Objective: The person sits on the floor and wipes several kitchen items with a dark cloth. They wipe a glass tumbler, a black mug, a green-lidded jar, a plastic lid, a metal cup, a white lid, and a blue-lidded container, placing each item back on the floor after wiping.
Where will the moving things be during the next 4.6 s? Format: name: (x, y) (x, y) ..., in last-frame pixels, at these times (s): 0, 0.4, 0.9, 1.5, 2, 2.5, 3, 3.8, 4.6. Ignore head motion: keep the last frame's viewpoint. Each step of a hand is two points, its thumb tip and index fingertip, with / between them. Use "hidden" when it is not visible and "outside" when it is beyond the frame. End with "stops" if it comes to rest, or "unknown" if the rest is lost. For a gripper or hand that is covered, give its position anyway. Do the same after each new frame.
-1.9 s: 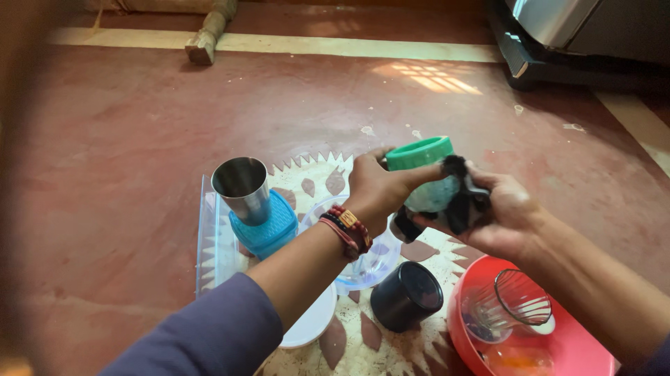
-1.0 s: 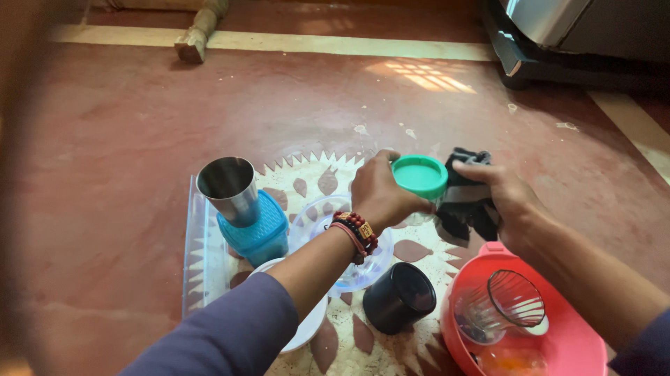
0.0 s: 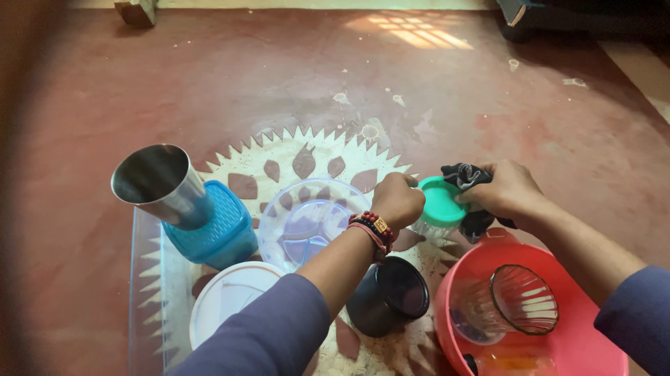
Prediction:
black and grey cloth: (470, 190) (460, 186) (457, 189) (425, 170) (351, 231) (355, 241) (353, 238) (365, 233) (353, 218)
green-lidded clear jar: (439, 211) (434, 212) (433, 213) (424, 220) stops
left hand: (417, 195)/(413, 185) (412, 197)/(410, 189) (418, 200)/(408, 189) (403, 185)/(400, 186) (314, 221)/(312, 214) (307, 235)/(314, 229) (311, 241)/(315, 235) (328, 243)/(314, 220) (341, 198)/(357, 200)
right hand: (462, 200)/(462, 185) (455, 203)/(456, 180) (456, 205)/(456, 181) (423, 182)/(425, 160) (332, 223)/(338, 221) (341, 223)/(345, 226) (340, 225)/(343, 224) (354, 219)/(359, 216) (355, 240)/(352, 184)

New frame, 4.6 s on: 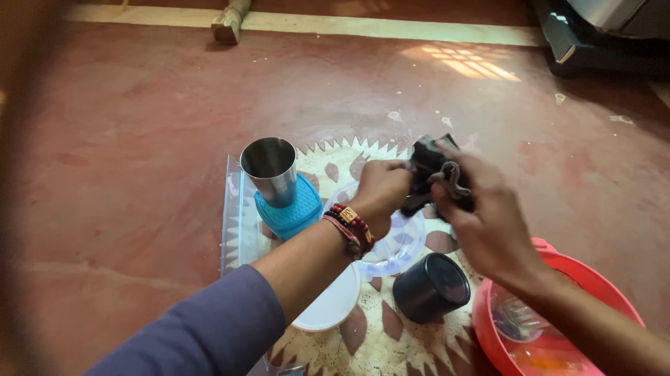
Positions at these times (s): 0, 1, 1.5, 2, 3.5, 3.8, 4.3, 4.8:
black and grey cloth: (435, 174) (449, 183) (455, 171) (456, 200) (486, 172) (434, 198) (439, 198) (454, 206)
small clear plastic lid: hidden hidden (434, 155) (428, 190) (437, 208) (414, 172) (416, 166) (414, 165)
left hand: (413, 174)/(426, 177) (426, 172)/(435, 176) (428, 163)/(424, 163) (426, 178)/(440, 197) (424, 192)/(430, 201) (421, 171)/(427, 176) (426, 163)/(426, 181) (420, 156)/(412, 156)
right hand: (437, 189)/(436, 152) (454, 202)/(446, 157) (444, 188)/(448, 153) (446, 197)/(441, 187) (480, 184)/(477, 165) (423, 228)/(421, 163) (453, 225)/(435, 170) (457, 223)/(443, 165)

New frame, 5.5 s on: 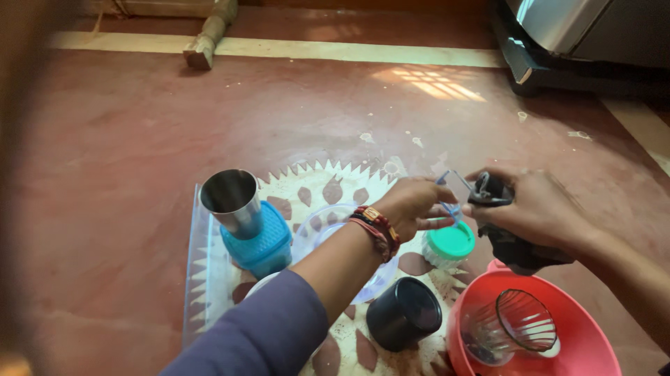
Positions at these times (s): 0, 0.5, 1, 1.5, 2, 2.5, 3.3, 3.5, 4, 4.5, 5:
black and grey cloth: (508, 228) (496, 235) (487, 239) (484, 227) (396, 218) (393, 237) (409, 209) (432, 208) (437, 174) (389, 191) (415, 187)
small clear plastic lid: (453, 195) (460, 223) (456, 227) (459, 240) stops
round translucent divided lid: (344, 253) (344, 253) (344, 253) (344, 253) (344, 253) (344, 253) (363, 228) (376, 237) (381, 215) (409, 206) (409, 216)
left hand: (453, 198)/(452, 196) (449, 222)/(446, 218) (447, 230)/(438, 219) (434, 236)/(426, 218) (349, 217)/(344, 216) (347, 219)/(331, 213) (355, 182)/(350, 163) (356, 179)/(344, 152) (361, 153)/(358, 178) (349, 124)/(364, 178) (359, 127)/(378, 174)
right hand: (464, 210)/(470, 184) (487, 227)/(474, 204) (484, 234)/(473, 223) (471, 221)/(462, 198) (383, 207)/(395, 176) (379, 221)/(389, 199) (392, 185)/(392, 164) (402, 185)/(400, 169) (431, 140)/(450, 118) (362, 224)/(379, 142) (404, 185)/(397, 148)

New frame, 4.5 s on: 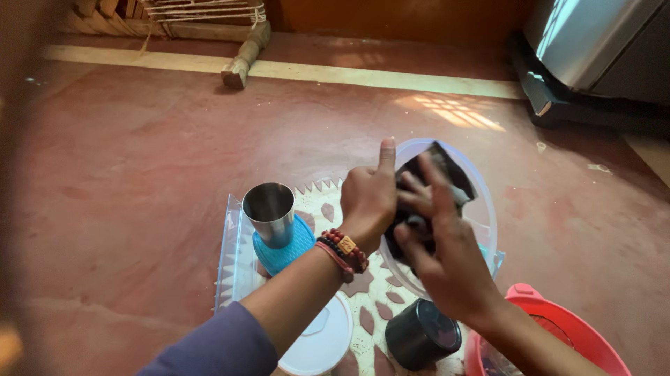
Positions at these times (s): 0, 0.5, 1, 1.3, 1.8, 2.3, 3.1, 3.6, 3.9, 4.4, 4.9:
black and grey cloth: (429, 198) (448, 199) (439, 214) (423, 210) (450, 182) (436, 218) (469, 226) (496, 228) (503, 191) (442, 179) (432, 200)
round translucent divided lid: (440, 217) (442, 225) (418, 188) (427, 196) (438, 216) (436, 189) (420, 230) (425, 259) (403, 231) (411, 203) (406, 197)
left hand: (390, 138)/(398, 189) (401, 141)/(413, 185) (365, 126)/(389, 181) (379, 128)/(392, 179) (418, 145)/(415, 183) (431, 145)/(415, 172) (418, 192)/(408, 181) (408, 176)/(398, 196) (402, 166)/(391, 180) (412, 142)/(396, 165) (398, 144)/(387, 168)
right hand: (401, 228)/(423, 155) (438, 196)/(433, 162) (413, 227)/(444, 186) (400, 240)/(414, 185) (432, 185)/(444, 172) (429, 210)/(414, 208) (469, 191)/(454, 198) (496, 186)/(473, 214) (524, 156)/(503, 163) (427, 198)/(435, 176) (417, 207)/(419, 190)

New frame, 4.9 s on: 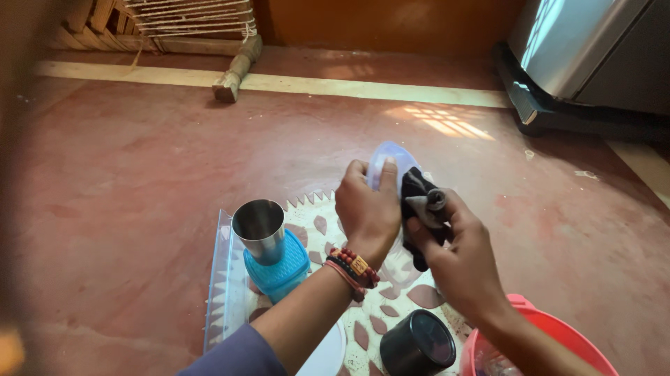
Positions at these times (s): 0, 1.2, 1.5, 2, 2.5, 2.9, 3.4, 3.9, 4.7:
black and grey cloth: (423, 214) (449, 209) (433, 214) (427, 224) (449, 223) (478, 219) (473, 210) (446, 220) (420, 224)
round translucent divided lid: (398, 211) (415, 241) (404, 236) (378, 194) (394, 204) (411, 214) (410, 210) (385, 180) (392, 207)
left hand: (389, 158)/(379, 181) (407, 178)/(397, 202) (402, 177)/(388, 198) (356, 151)/(356, 177) (361, 155)/(368, 181) (359, 144)/(375, 168) (350, 139)/(370, 159) (311, 154)/(338, 174) (382, 168)/(387, 180)
right hand: (408, 221)/(410, 204) (452, 221)/(451, 194) (435, 227)/(434, 201) (413, 236)/(429, 224) (455, 213)/(449, 220) (484, 194)/(468, 201) (483, 182)/(466, 189) (455, 197)/(441, 201) (415, 231)/(407, 213)

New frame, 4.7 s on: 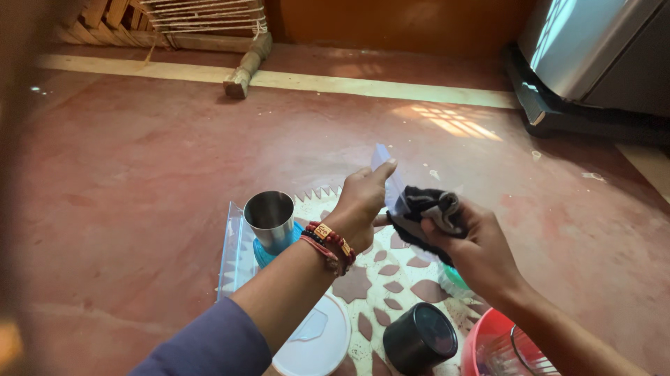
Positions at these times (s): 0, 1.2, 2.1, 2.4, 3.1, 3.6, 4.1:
black and grey cloth: (427, 217) (420, 199) (388, 234) (386, 243) (383, 252) (386, 240) (373, 221)
round translucent divided lid: (400, 201) (416, 222) (388, 225) (387, 233) (388, 245) (388, 257) (388, 257)
left hand: (391, 163)/(394, 175) (406, 195)/(415, 197) (368, 228)/(376, 223) (364, 239)/(370, 234) (358, 244)/(356, 250) (362, 244)/(360, 242) (340, 250)/(341, 245)
right hand: (422, 224)/(415, 207) (410, 207)/(411, 200) (381, 249)/(384, 234) (386, 257)/(386, 235) (382, 265)/(382, 247) (382, 250)/(383, 236) (370, 235)/(364, 220)

